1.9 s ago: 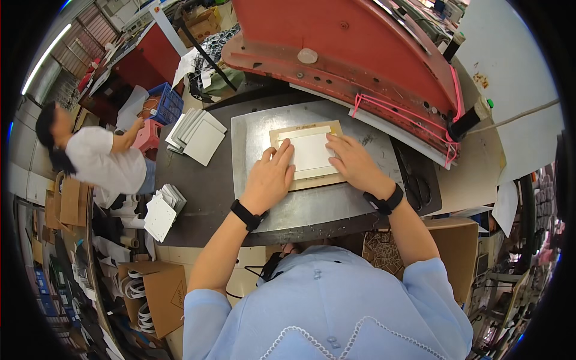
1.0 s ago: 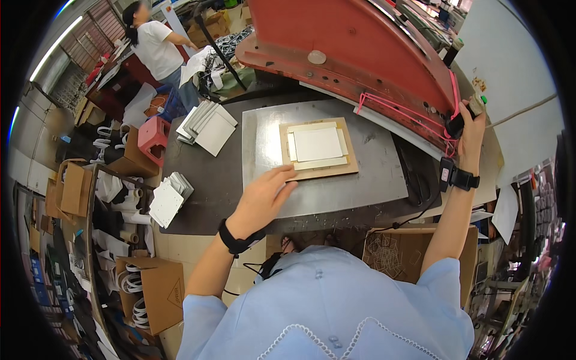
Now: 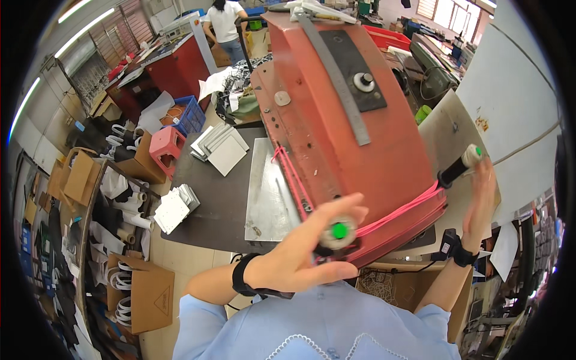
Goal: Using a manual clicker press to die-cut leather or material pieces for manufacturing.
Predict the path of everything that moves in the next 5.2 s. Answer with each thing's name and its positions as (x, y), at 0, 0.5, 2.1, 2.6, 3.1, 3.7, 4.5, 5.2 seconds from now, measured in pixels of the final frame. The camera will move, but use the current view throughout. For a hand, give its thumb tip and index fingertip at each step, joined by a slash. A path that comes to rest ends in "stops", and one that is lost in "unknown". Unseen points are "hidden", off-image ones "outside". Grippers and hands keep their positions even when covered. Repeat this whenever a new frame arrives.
red swing head of the clicker press: (351, 126) (317, 133) (371, 108) (370, 96) stops
white rectangular sheet: (321, 176) (321, 176) (321, 176) (321, 176) (313, 175) (334, 256) (212, 190) (170, 216)
thin white offcut frame: hidden hidden hidden hidden hidden (323, 228) (345, 244) hidden
left hand: (346, 274)/(351, 197) (214, 218)/(230, 180) (302, 206)/(304, 184) (301, 213)/(301, 188) (301, 210)/(297, 184) (314, 259)/(329, 239) (195, 188)/(200, 178) (219, 159)/(204, 155)
right hand: (487, 175)/(485, 158) (452, 174)/(441, 164) (447, 174)/(455, 156) (352, 182)/(353, 179) (328, 177)/(334, 179) (342, 220)/(338, 221) (370, 229)/(367, 226) (392, 256)/(393, 247)

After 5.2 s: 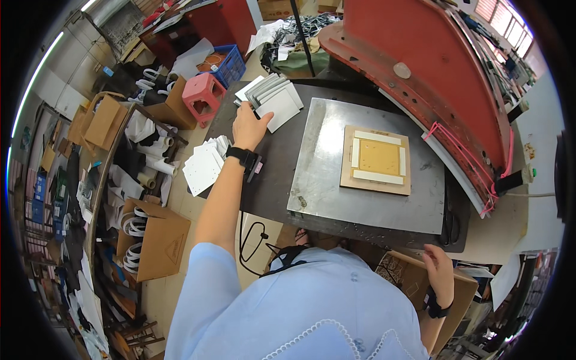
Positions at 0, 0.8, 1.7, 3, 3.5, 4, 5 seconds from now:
red swing head of the clicker press: (436, 81) (436, 81) (436, 81) (436, 81) (437, 82) (430, 117) (387, 114)
white rectangular sheet: (278, 108) (353, 183) (384, 156) (398, 164) stops
left hand: (267, 113)/(251, 107) (324, 172)/(326, 173) (351, 169)/(355, 150) (347, 155)/(347, 132) (354, 202)/(359, 197) (415, 263)/(440, 227) (289, 208)/(308, 171)
right hand: (426, 257)/(428, 248) (397, 217)/(392, 210) (394, 156)/(393, 157) (476, 169)/(494, 159) (507, 171)/(515, 169) (514, 230)/(515, 208) (502, 204)/(492, 193)

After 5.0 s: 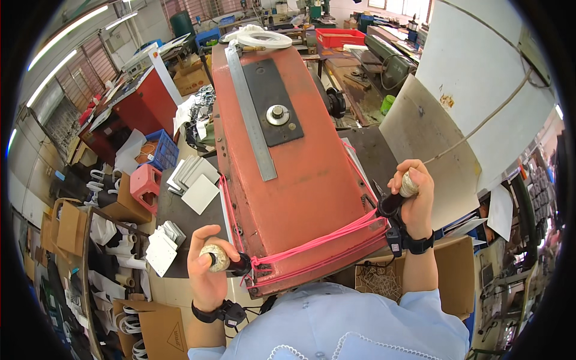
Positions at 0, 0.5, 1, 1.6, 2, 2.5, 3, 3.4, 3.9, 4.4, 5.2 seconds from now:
red swing head of the clicker press: (284, 153) (292, 151) (319, 135) (330, 103) stops
white rectangular sheet: (279, 195) (279, 195) (279, 195) (279, 195) (290, 190) (284, 192) (299, 255) (205, 232) (164, 254) stops
white rectangular sheet: (200, 193) (200, 193) (200, 193) (200, 193) (200, 193) (200, 193) (200, 193) (200, 193) (200, 193) (202, 191) (297, 189)
thin white offcut frame: hidden hidden hidden hidden hidden hidden (300, 235) (336, 250) (404, 280) hidden hidden
left hand: (205, 256)/(217, 228) (216, 267)/(239, 241) (337, 256)/(337, 215) (279, 224)/(275, 205) (279, 226)/(277, 205) (277, 218)/(266, 194) (290, 254)/(293, 241) (191, 229)/(193, 220) (175, 226)/(163, 217) (194, 199)/(192, 201) (273, 209)/(270, 197)
right hand: (415, 170)/(401, 167) (430, 151)/(412, 157) (436, 175)/(415, 157) (378, 175)/(385, 156) (312, 186)/(319, 187) (305, 192)/(307, 191) (313, 226)/(310, 225) (348, 223)/(347, 221) (416, 266)/(417, 258) (371, 254)/(370, 245) (317, 185)/(317, 186)

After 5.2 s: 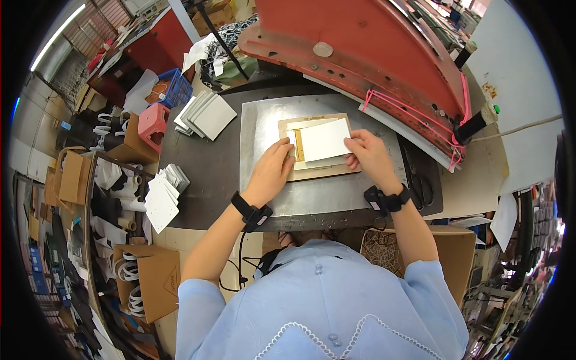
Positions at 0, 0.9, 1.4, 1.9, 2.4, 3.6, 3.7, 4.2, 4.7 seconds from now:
red swing head of the clicker press: (371, 52) (371, 52) (371, 52) (371, 52) (372, 52) (325, 94) (325, 96) (323, 103) (347, 91)
left hand: (293, 159)/(291, 145) (298, 160)/(297, 139) (298, 158)/(296, 135) (305, 170)/(304, 148) (326, 224)/(334, 213) (198, 219)/(234, 194) (199, 221)/(233, 200) (192, 224)/(240, 213) (376, 248)/(382, 182)
right hand: (348, 140)/(346, 141) (338, 148)/(342, 138) (345, 148)/(345, 136) (477, 126)/(489, 124) (459, 129)/(469, 122) (479, 151)/(461, 137) (475, 154)/(459, 142) (470, 157)/(455, 147) (498, 128)/(500, 118)

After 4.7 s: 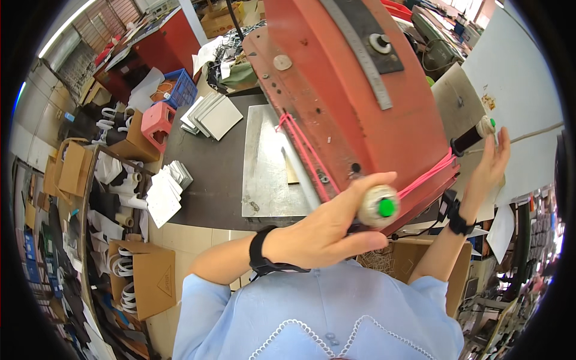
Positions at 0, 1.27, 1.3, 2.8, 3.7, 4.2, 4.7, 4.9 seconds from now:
red swing head of the clicker press: (351, 99) (376, 69) stops
wooden cutting die board with yellow pad: (291, 168) (291, 168) (291, 168) (291, 168) (320, 157) (301, 214) (305, 220) (303, 220)
white rectangular sheet: hidden (321, 145) (321, 146) (160, 197) (155, 201) stops
left hand: (374, 243)/(380, 181) (305, 189)/(305, 158) (305, 189)/(305, 159) (155, 183)/(159, 178) (287, 187)/(280, 165) (268, 258)/(270, 244) (272, 262)/(276, 256) (274, 260)/(278, 253)
right hand: (493, 137)/(495, 128) (338, 149)/(348, 151) (338, 151)/(349, 151) (415, 231)/(414, 228) (352, 181)/(355, 173) (340, 247)/(342, 226) (342, 249)/(341, 231) (340, 248)/(340, 231)

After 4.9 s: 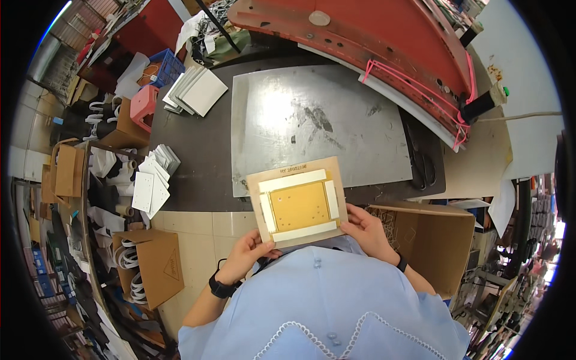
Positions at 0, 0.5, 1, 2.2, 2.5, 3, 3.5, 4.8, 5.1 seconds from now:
wooden cutting die board with yellow pad: (298, 203) (237, 144) (149, 158) (181, 140) (179, 140) (172, 143) (180, 142) (295, 194) (299, 195)
left hand: (272, 244)/(276, 235) (190, 205)/(207, 190) (166, 205)/(195, 183) (195, 204)/(211, 183) (193, 204)/(217, 183) (194, 203)/(221, 184) (200, 205)/(230, 185) (262, 227)/(269, 221) (264, 230)/(271, 222)
right hand: (341, 227)/(340, 207) (344, 171)/(341, 148) (273, 210)/(268, 179) (231, 223)/(195, 194) (241, 205)/(208, 183) (253, 202)/(218, 180) (250, 182)/(224, 163) (338, 212)/(322, 217) (344, 219)/(328, 222)

